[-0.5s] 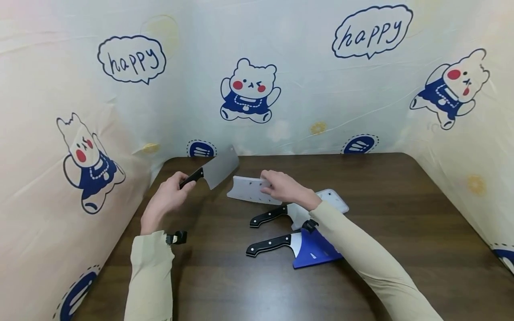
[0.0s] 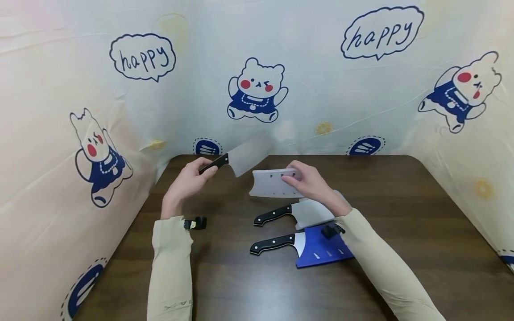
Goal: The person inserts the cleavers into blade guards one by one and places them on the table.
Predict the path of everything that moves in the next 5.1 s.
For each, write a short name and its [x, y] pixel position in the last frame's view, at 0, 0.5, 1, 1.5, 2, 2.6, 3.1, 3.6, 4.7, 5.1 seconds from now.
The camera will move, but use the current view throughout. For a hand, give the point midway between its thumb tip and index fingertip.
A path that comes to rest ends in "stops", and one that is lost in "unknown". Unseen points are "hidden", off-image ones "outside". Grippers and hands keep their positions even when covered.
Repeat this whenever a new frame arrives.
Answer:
steel cleaver with black handle: [239, 160] [251, 159] [250, 165] [252, 165] [254, 162] [258, 161] [276, 173] [273, 184] [277, 183] [271, 186]
translucent white blade guard: [278, 184] [302, 177] [324, 168] [338, 166] [339, 167] [337, 168] [356, 167] [354, 174] [342, 176] [336, 179]
left hand: [207, 168] [213, 167] [208, 173] [207, 174] [209, 172] [212, 171] [227, 179] [224, 185] [226, 182] [224, 185]
right hand: [277, 177] [308, 167] [336, 154] [353, 148] [354, 148] [352, 149] [371, 144] [369, 149] [354, 150] [346, 155]

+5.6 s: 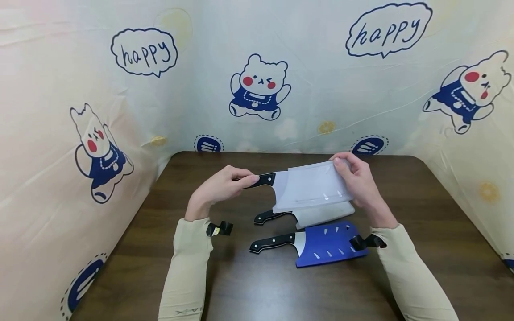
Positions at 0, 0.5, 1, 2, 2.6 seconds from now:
steel cleaver with black handle: [295, 185] [292, 185] [291, 185] [310, 203] [321, 204]
translucent white blade guard: [316, 185] [312, 185] [310, 185] [327, 206] [340, 208]
left hand: [249, 183] [248, 183] [244, 184] [265, 194] [264, 195]
right hand: [327, 160] [324, 160] [323, 159] [326, 192] [337, 193]

